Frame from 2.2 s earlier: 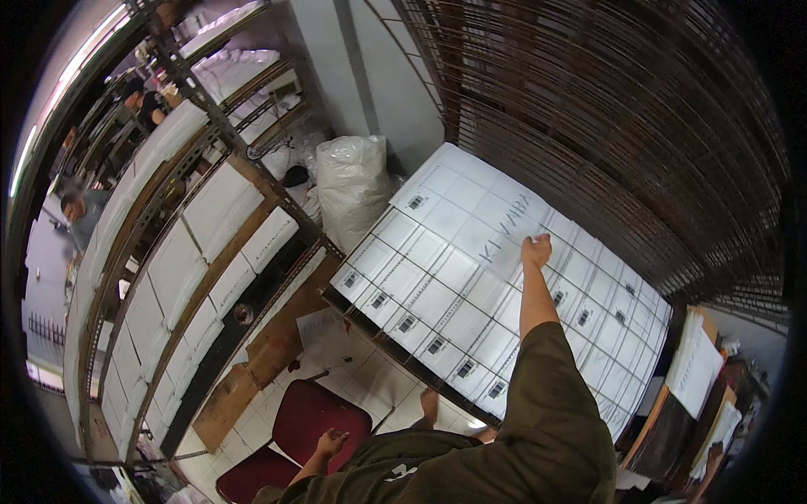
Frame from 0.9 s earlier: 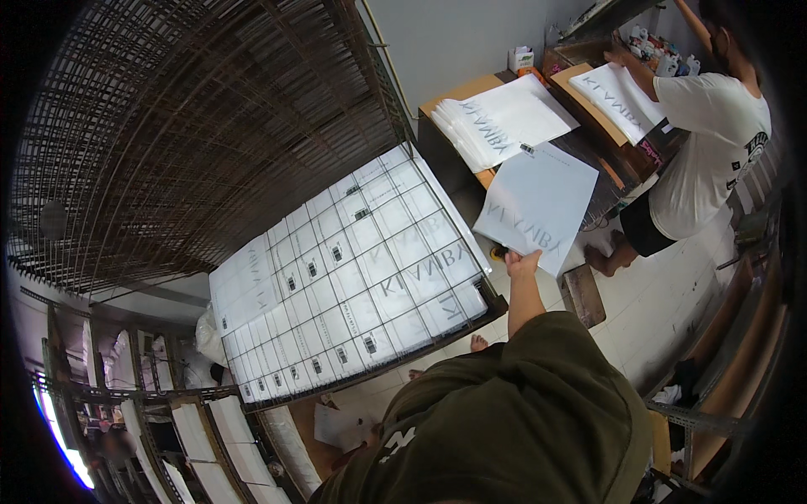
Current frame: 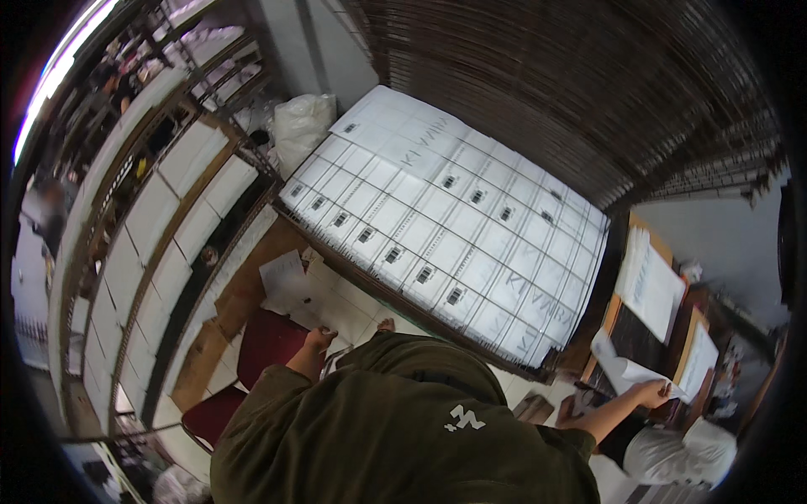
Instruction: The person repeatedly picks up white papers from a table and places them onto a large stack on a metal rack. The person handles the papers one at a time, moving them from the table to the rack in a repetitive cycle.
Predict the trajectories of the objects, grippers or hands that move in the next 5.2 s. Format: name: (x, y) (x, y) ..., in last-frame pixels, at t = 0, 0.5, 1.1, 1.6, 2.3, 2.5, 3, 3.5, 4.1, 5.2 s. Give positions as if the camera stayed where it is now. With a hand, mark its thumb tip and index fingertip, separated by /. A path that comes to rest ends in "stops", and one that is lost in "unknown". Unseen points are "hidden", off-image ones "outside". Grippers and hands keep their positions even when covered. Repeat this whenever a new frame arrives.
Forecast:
white printed KLAMBY sheet: (627, 373) (559, 246) (400, 134) (425, 144) (424, 149) (422, 149) (419, 146) (420, 139) stops
white printed KLAMBY sheet: hidden hidden hidden hidden hidden hidden hidden hidden (702, 371) (640, 343)
left hand: (336, 334)/(326, 331) (321, 244)/(302, 238) (316, 222)/(299, 224) (318, 226)/(301, 224) (320, 226)/(303, 224) (319, 225)/(302, 223) (319, 225)/(302, 224) (317, 223)/(300, 223) (361, 285)/(346, 272) (368, 327)/(365, 318)
right hand: (664, 376)/(668, 379) (584, 220)/(585, 190) (484, 138)/(472, 103) (472, 179)/(483, 164) (472, 182)/(481, 167) (471, 182)/(481, 166) (468, 176)/(479, 160) (513, 220)/(528, 208) (568, 395)/(572, 398) (612, 352)/(610, 351)

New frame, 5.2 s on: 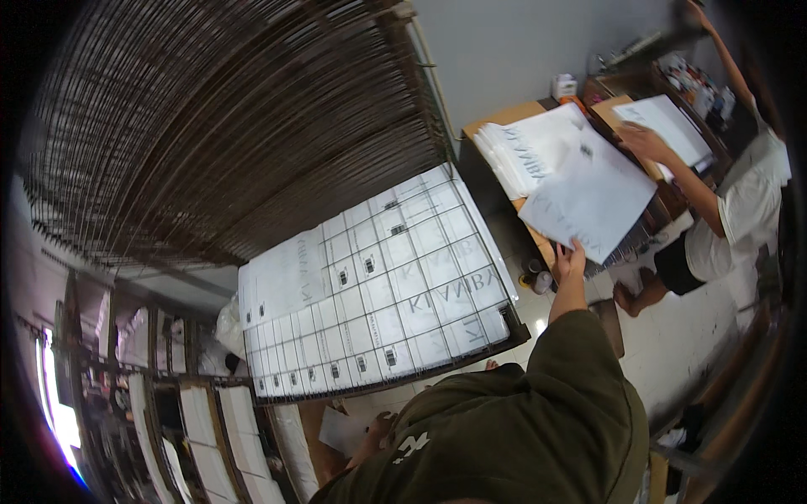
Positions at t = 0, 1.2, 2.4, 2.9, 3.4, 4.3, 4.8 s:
white printed KLAMBY sheet: (588, 199) (343, 309) (292, 281) (310, 271) stops
left hand: (396, 416)/(392, 411) (289, 339)/(266, 321) (418, 481)/(420, 484) (375, 464)/(377, 468) (379, 463)/(375, 466) (397, 411)/(393, 408) (399, 420)/(395, 418)
right hand: (573, 237)/(575, 235) (327, 294)/(317, 283) (349, 259)/(340, 245) (360, 253)/(356, 239) (360, 253)/(358, 237) (569, 280)/(581, 272) (565, 265)/(579, 260)

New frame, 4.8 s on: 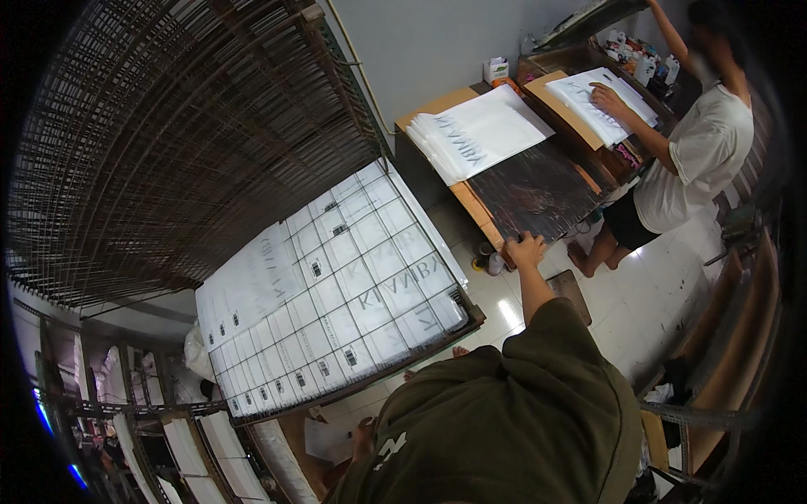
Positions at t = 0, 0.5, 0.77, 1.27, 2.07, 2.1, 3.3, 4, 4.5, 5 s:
white printed KLAMBY sheet: (601, 103) (601, 103) (601, 103) (528, 178) (220, 327) (217, 324) (279, 271) (277, 272) (277, 264) (277, 264)
left hand: (373, 419)/(369, 418) (379, 427)/(374, 425) (373, 419)/(367, 418) (382, 419)/(377, 421) (386, 427)/(387, 431) (383, 427)/(384, 431) (357, 450)/(358, 454) (361, 449)/(360, 454) (364, 439)/(361, 441) (369, 402)/(364, 400)
right hand: (511, 242)/(525, 234) (509, 221)/(534, 214) (531, 183)/(536, 187) (520, 171)/(539, 169) (227, 283)/(207, 297) (221, 277)/(201, 287) (325, 238)/(317, 223) (318, 240)/(315, 221) (389, 232)/(391, 214) (511, 266)/(523, 250)

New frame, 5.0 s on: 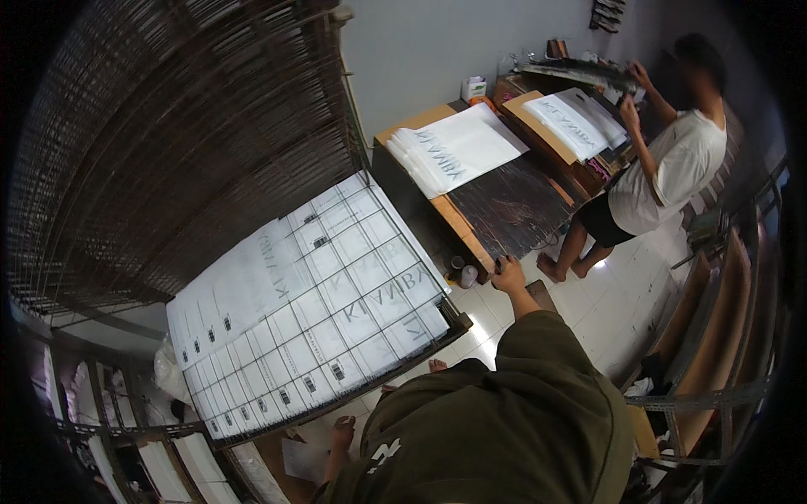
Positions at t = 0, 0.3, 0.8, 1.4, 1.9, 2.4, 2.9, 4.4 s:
white printed KLAMBY sheet: (574, 122) (574, 122) (574, 122) (487, 205) (388, 208) (237, 301) (269, 273) (272, 267)
left hand: (354, 419)/(348, 418) (362, 416)/(357, 414) (365, 438)/(360, 437) (369, 440)/(361, 440) (387, 431)/(380, 433) (387, 452)/(384, 456) (391, 476)/(388, 482) (390, 455)/(384, 460)
right hand: (490, 275)/(500, 260) (486, 282)/(497, 259) (495, 222)/(513, 217) (479, 215)/(486, 209) (361, 192)/(333, 176) (267, 246)/(227, 252) (322, 247)/(312, 229) (391, 238)/(389, 221)

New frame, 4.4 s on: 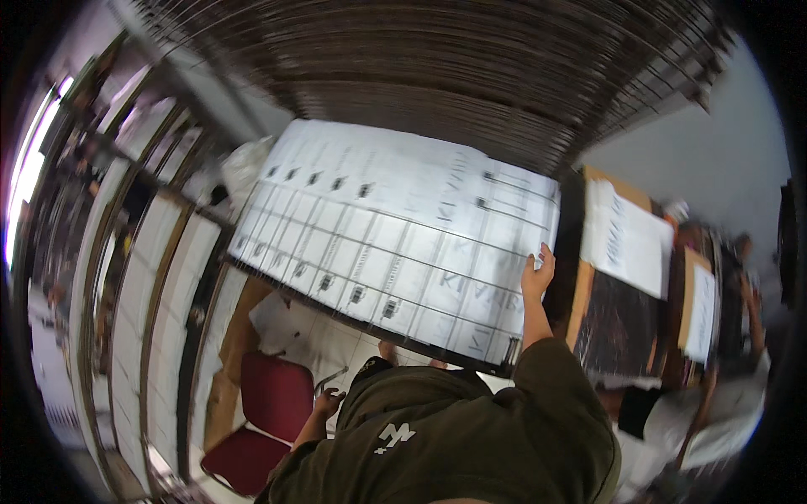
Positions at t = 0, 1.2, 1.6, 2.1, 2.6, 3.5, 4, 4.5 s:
white printed KLAMBY sheet: hidden (714, 332) (714, 332) (625, 326) (628, 273) (444, 201) (452, 192) (451, 189)
left hand: (345, 393)/(336, 390) (347, 360)/(343, 352) (342, 362)/(338, 355) (333, 363)/(326, 355) (355, 375)/(347, 368) (351, 401)/(342, 398) (342, 425)/(332, 423) (346, 418)/(336, 417)
right hand: (533, 258)/(545, 245) (549, 352)/(579, 339) (589, 327)/(607, 334) (591, 321)/(595, 323) (644, 253)/(659, 229) (535, 204)/(534, 170) (503, 214)/(508, 193) (503, 208)/(510, 186)

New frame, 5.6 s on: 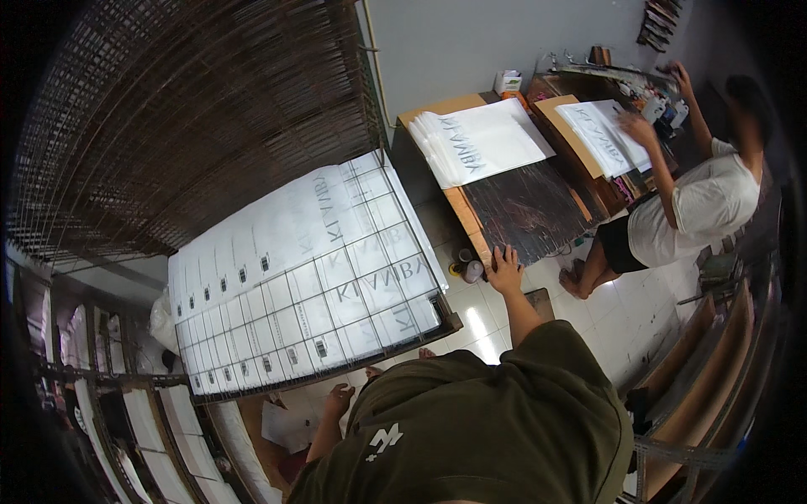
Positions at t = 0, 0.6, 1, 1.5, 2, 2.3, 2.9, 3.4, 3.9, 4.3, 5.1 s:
white printed KLAMBY sheet: (605, 136) (605, 136) (605, 136) (487, 197) (327, 254) (301, 226) (332, 214) stops
left hand: (352, 390)/(345, 386) (347, 418)/(342, 413) (348, 415)/(340, 412) (360, 414)/(351, 414) (367, 415)/(360, 415) (361, 426)/(354, 429) (372, 450)/(366, 454) (371, 446)/(365, 449) (364, 428)/(355, 428) (357, 403)/(350, 400) (355, 408)/(349, 404)
right hand: (487, 266)/(499, 247) (505, 232)/(525, 225) (519, 217)/(516, 214) (480, 163)/(481, 143) (341, 223)/(285, 237) (366, 166)/(339, 145) (381, 188)/(375, 171) (386, 184)/(381, 167) (439, 217)/(441, 203) (482, 269)/(491, 245) (481, 258)/(499, 233)

